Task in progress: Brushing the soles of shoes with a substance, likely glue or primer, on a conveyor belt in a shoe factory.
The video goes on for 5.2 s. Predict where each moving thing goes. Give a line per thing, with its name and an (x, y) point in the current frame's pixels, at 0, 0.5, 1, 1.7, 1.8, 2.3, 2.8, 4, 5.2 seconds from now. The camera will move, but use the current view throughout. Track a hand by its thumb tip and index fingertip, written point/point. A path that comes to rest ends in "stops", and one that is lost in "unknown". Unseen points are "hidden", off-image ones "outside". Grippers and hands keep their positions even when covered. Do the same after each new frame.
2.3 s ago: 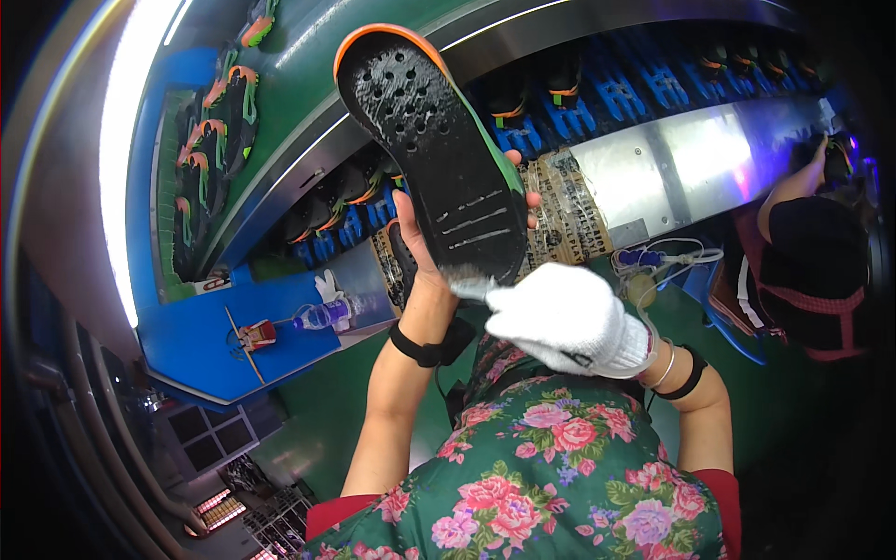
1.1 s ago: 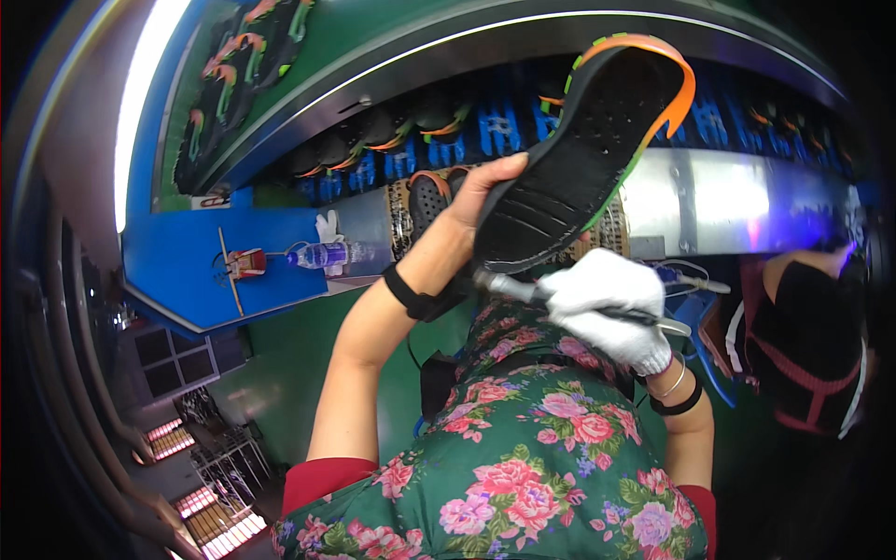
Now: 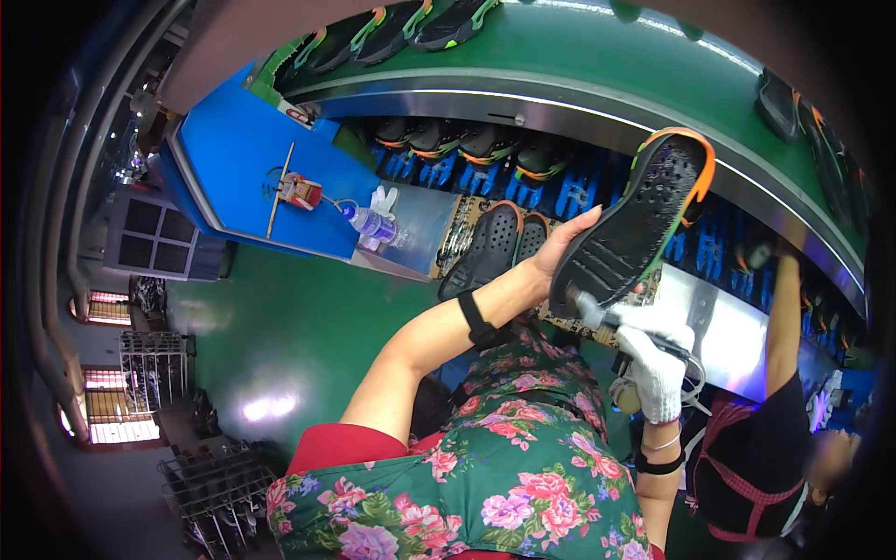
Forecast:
glue brush with feed tube: (616, 322) (637, 321) (642, 334) (682, 376) (698, 376) (672, 344) (712, 348) (707, 321) (661, 356)
black sole with orange-green trim: (630, 227) (538, 63) (579, 45) stops
black sole with orange-green trim: hidden hidden hidden (629, 104) (564, 194) (589, 347) (646, 321) (654, 308) (663, 282)
left hand: (593, 203)/(643, 233) (495, 38)/(556, 40) (659, 60)/(641, 56) (540, 61)/(545, 43) (528, 98)/(549, 101) (579, 277)/(617, 334) (611, 269)/(668, 280) (619, 286)/(664, 306) (635, 273)/(673, 322)
right hand: (623, 339)/(621, 331) (645, 330)/(647, 312) (647, 341)/(649, 327) (684, 385)/(688, 380) (700, 385)/(704, 375) (670, 358)/(680, 333) (695, 371)/(716, 363) (675, 371)/(697, 352) (644, 390)/(656, 376)

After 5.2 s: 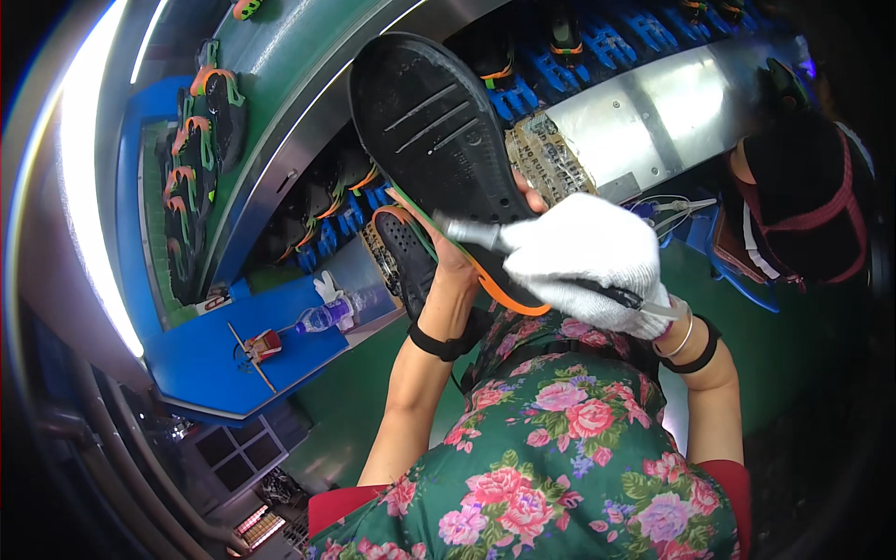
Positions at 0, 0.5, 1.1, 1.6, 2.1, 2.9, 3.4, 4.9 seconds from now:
glue brush with feed tube: (504, 239) (502, 261) (515, 268) (519, 265) (520, 260) (535, 280) (541, 283) (553, 270)
black sole with orange-green trim: (448, 171) (420, 159) (399, 156) (382, 144) (405, 129) (400, 147) (408, 146) (423, 116)
left hand: (401, 204)/(519, 180) (386, 203)/(479, 160) (364, 190)/(478, 159) (400, 183)/(465, 150) (366, 167)/(477, 135) (381, 178)/(484, 153) (413, 187)/(484, 158) (374, 166)/(508, 146)
right hand: (530, 284)/(511, 268) (530, 294)/(516, 282) (540, 292)/(531, 276) (543, 288)/(541, 273) (550, 290)/(545, 277) (560, 308)/(559, 302) (559, 322)/(554, 312) (567, 304)/(563, 289)

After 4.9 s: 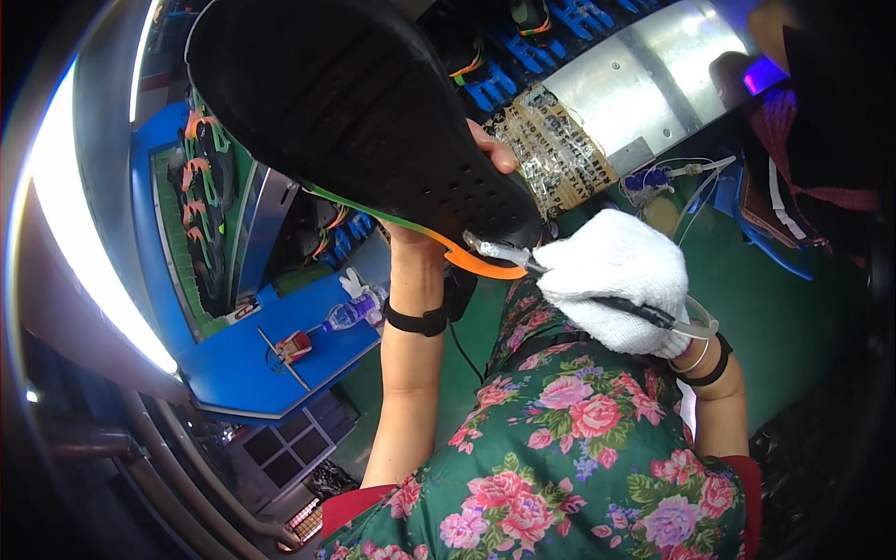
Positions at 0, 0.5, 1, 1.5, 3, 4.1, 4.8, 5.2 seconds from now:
glue brush with feed tube: (536, 262) (535, 263) (546, 266) (525, 237) (537, 199) (473, 145) (471, 186) (482, 244)
black sole with orange-green trim: (371, 126) (387, 102) (417, 105) (483, 136) (472, 189) (468, 170) (398, 133) (387, 128)
left hand: (333, 185)/(470, 136) (350, 152)/(475, 117) (351, 142)/(483, 103) (371, 130)/(489, 95) (430, 206)/(494, 171) (432, 193)/(507, 150) (368, 161)/(454, 79) (358, 149)/(444, 65)
right hand: (557, 297)/(545, 284) (558, 302)/(551, 287) (568, 276)/(564, 260) (562, 283)/(537, 274) (556, 218)/(549, 210) (511, 210)/(477, 187) (512, 242)/(476, 231) (518, 281)/(487, 276)

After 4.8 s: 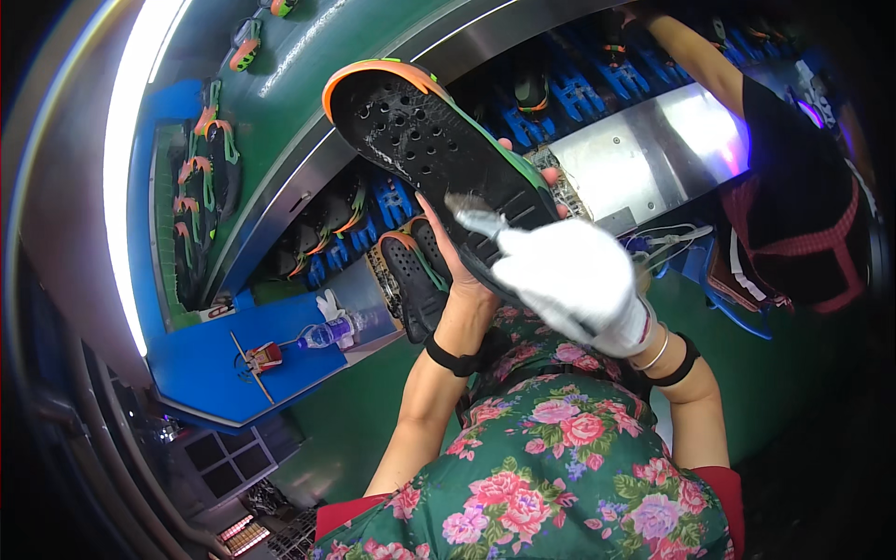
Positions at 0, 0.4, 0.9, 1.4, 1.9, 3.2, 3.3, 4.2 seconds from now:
glue brush with feed tube: (507, 234) (506, 282) (534, 263) (521, 321) (525, 314) (575, 227) (564, 234) (626, 246)
black sole with orange-green trim: (445, 175) (443, 168) (454, 172) (478, 177) (512, 189) (286, 127) (306, 107) (288, 74)
left hand: (407, 192)/(498, 139) (404, 180)/(496, 127) (393, 188)/(498, 131) (404, 180)/(514, 138) (436, 174)/(522, 163) (246, 161)/(302, 95) (268, 135)/(305, 89) (356, 87)/(332, 74)
right hand: (529, 284)/(508, 271) (529, 316)/(510, 308) (550, 301)/(542, 290) (541, 347)/(532, 338) (554, 346)/(540, 340) (584, 235)/(578, 218) (572, 242)/(565, 226) (632, 251)/(631, 236)

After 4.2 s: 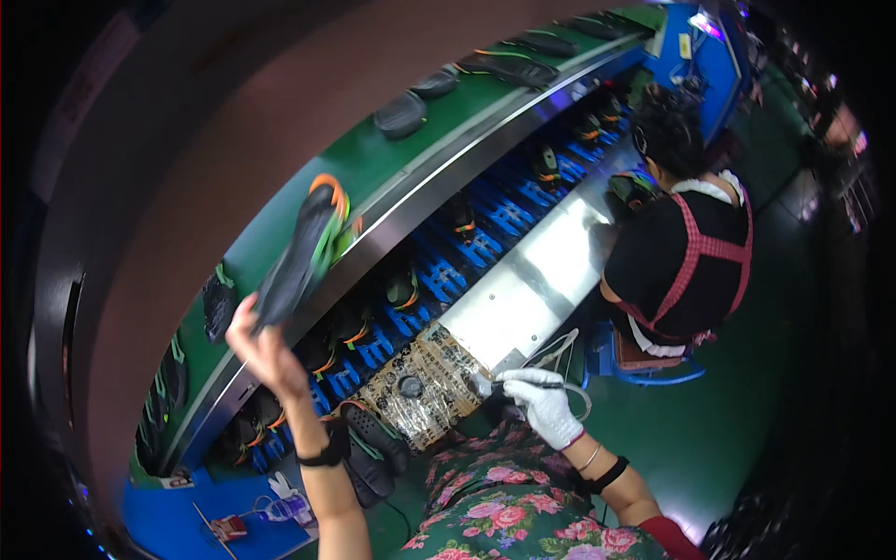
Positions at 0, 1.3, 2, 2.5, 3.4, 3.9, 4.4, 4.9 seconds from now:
glue brush with feed tube: (504, 386) (414, 347) (410, 313) (392, 377) (418, 381) (437, 383) (443, 401) (453, 398)
black sole with orange-green trim: (301, 255) (414, 375) (428, 375) (400, 367) (393, 368) (386, 358) (370, 345) (366, 337)
left hand: (269, 317)/(252, 305) (357, 383)/(396, 348) (367, 391)/(421, 347) (368, 394)/(419, 362) (357, 389)/(417, 359) (334, 378)/(411, 335) (319, 382)/(399, 327) (340, 356)/(405, 334)
right hand: (510, 388)/(506, 377) (433, 367)/(422, 345) (434, 367)/(413, 346) (417, 401)/(400, 384) (440, 408)/(423, 395) (458, 415)/(446, 399) (466, 421)/(456, 408) (473, 413)/(466, 401)

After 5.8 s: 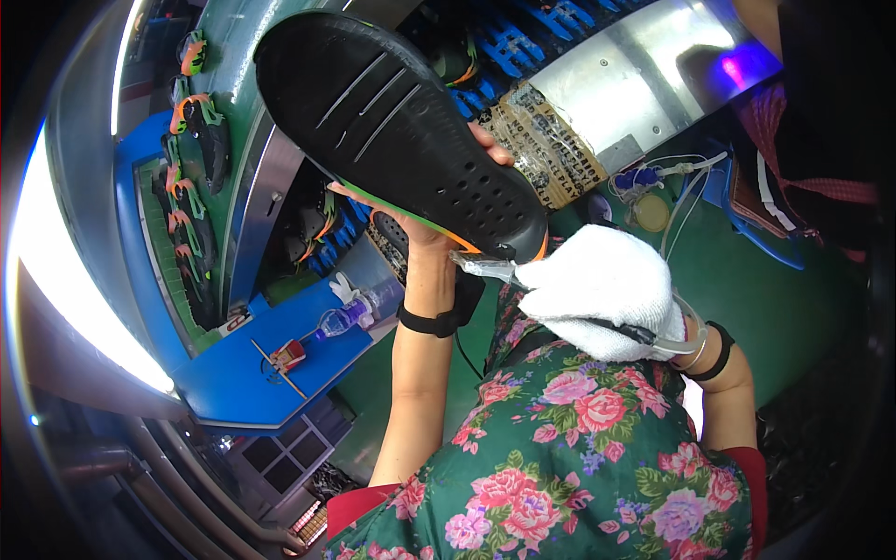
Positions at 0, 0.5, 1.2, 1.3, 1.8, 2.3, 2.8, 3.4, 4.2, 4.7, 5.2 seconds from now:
glue brush with feed tube: (518, 274) (537, 267) (555, 273) (563, 265) (546, 246) (536, 281) (539, 174) (514, 230) (429, 189) (459, 172) (470, 198)
black sole with orange-green trim: (399, 140) (410, 135) (442, 118) (451, 112) (489, 129) (546, 160) (504, 166) (494, 179) (485, 184) (467, 152) (428, 139)
left hand: (335, 191)/(460, 124) (343, 181)/(465, 112) (348, 164)/(493, 99) (350, 157)/(503, 102) (376, 131)/(519, 81) (468, 108)/(542, 125) (473, 166)/(514, 156) (432, 212)/(498, 179) (437, 220)/(518, 181) (418, 198)/(498, 161) (395, 173)/(468, 114)
right hand: (546, 313)/(532, 303) (561, 300)/(556, 287) (575, 290)/(572, 274) (581, 284)/(578, 267) (577, 280)/(564, 268) (568, 296)/(543, 291) (566, 196)/(555, 172) (544, 257)/(534, 247) (489, 251)/(440, 220) (499, 238)/(463, 218) (506, 240)/(479, 221)

